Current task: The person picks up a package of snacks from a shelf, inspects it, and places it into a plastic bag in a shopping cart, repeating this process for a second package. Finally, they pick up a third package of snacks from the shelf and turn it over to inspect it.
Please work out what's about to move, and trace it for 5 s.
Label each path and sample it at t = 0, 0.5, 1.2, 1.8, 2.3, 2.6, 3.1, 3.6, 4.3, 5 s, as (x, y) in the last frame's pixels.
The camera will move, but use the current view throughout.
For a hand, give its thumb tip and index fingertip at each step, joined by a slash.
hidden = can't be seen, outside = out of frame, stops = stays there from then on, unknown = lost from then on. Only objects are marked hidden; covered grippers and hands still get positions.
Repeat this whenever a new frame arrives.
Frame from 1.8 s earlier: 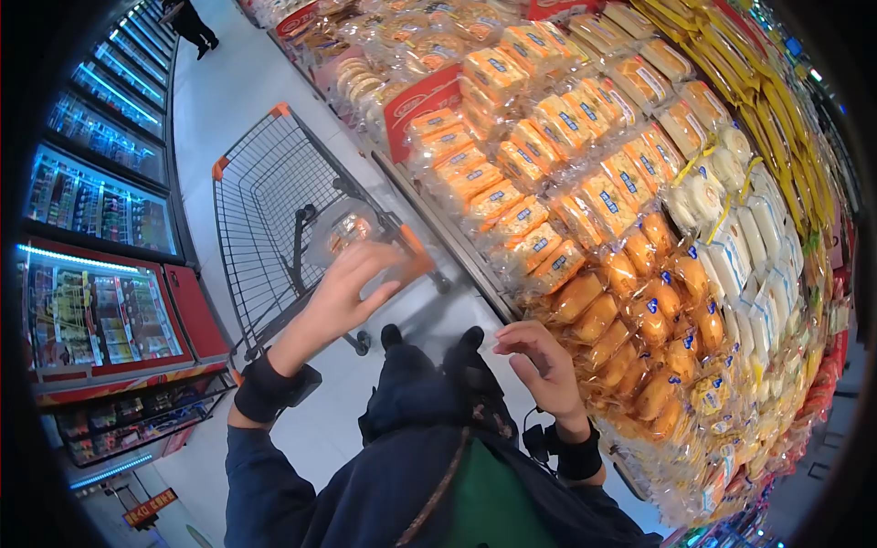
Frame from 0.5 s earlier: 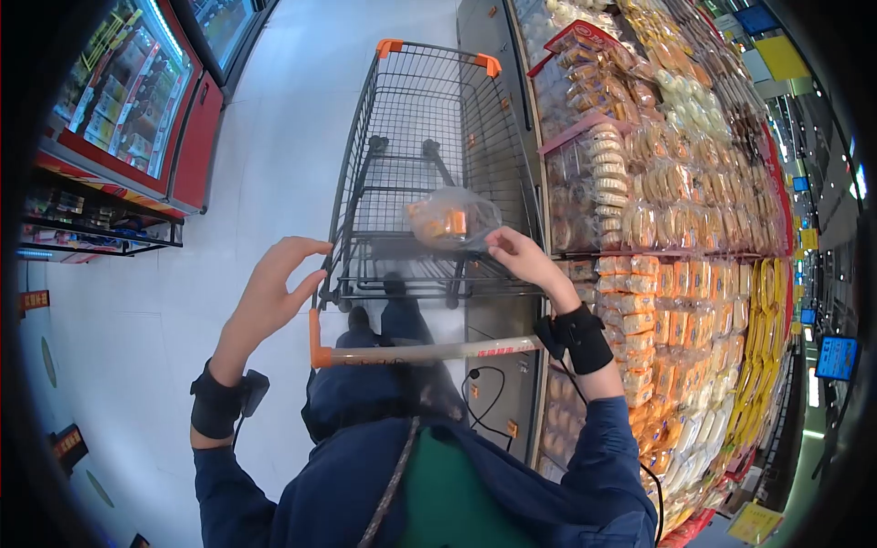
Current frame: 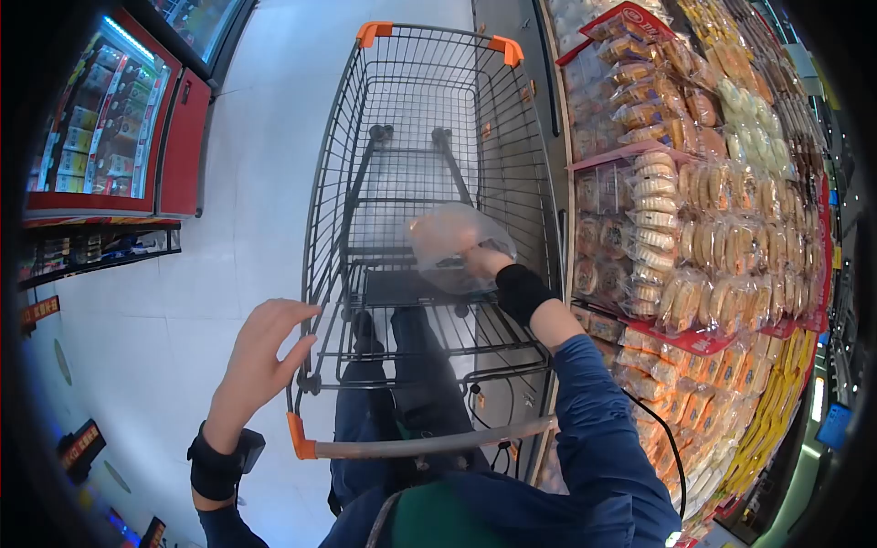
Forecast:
orange-yellow wrapped snack package: (454, 254) (456, 228) (454, 226) (480, 281) (457, 540) outside outside outside outside (511, 539)
left hand: (311, 340)/(314, 310) (353, 288)/(361, 264) (358, 297)/(367, 274) (331, 403)/(338, 373) (373, 534)/(374, 510) outside outside outside outside outside/(531, 547)
right hand: (466, 269)/(467, 263) (442, 237)/(445, 233) (446, 237)/(448, 235) (468, 271)/(466, 272) outside/(486, 534) outside outside outside outside outside

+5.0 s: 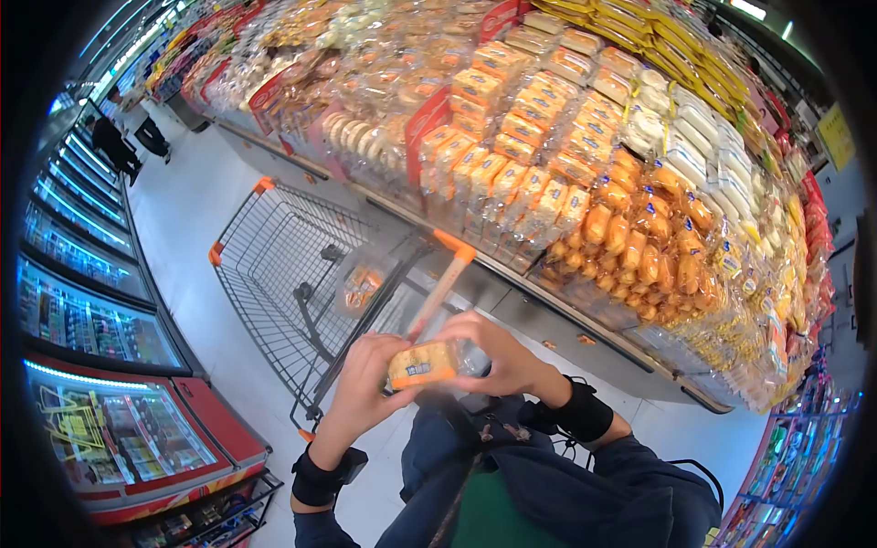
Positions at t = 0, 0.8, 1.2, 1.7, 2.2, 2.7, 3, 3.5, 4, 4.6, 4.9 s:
orange-yellow wrapped snack package: (425, 364) (530, 290) (496, 124) (540, 66) (531, 86) (536, 92) (533, 90) (536, 90) (523, 79) stops
left hand: (418, 387)/(407, 345) (588, 276)/(598, 237) (574, 113)/(584, 75) (574, 65)/(583, 47) (553, 81)/(563, 64) (554, 83)/(571, 68) (546, 84)/(564, 66) (551, 86)/(570, 64) (609, 83)/(622, 62) (580, 209)/(590, 186) (547, 243)/(550, 219)
right hand: (452, 381)/(439, 337) (627, 280)/(630, 240) (655, 247)/(655, 224) (644, 236)/(646, 215) (633, 234)/(635, 216) (632, 235)/(633, 216) unknown

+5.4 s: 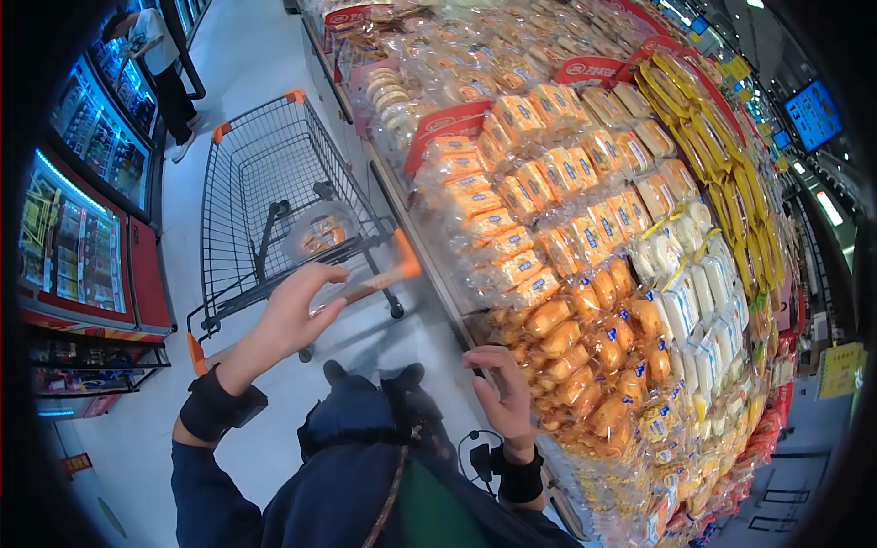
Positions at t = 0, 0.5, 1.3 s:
left hand: (341, 304)/(343, 276) (209, 321)/(204, 297) (166, 296)/(164, 279)
right hand: (471, 380)/(470, 358) (323, 351)/(315, 333) (262, 228)/(260, 217)

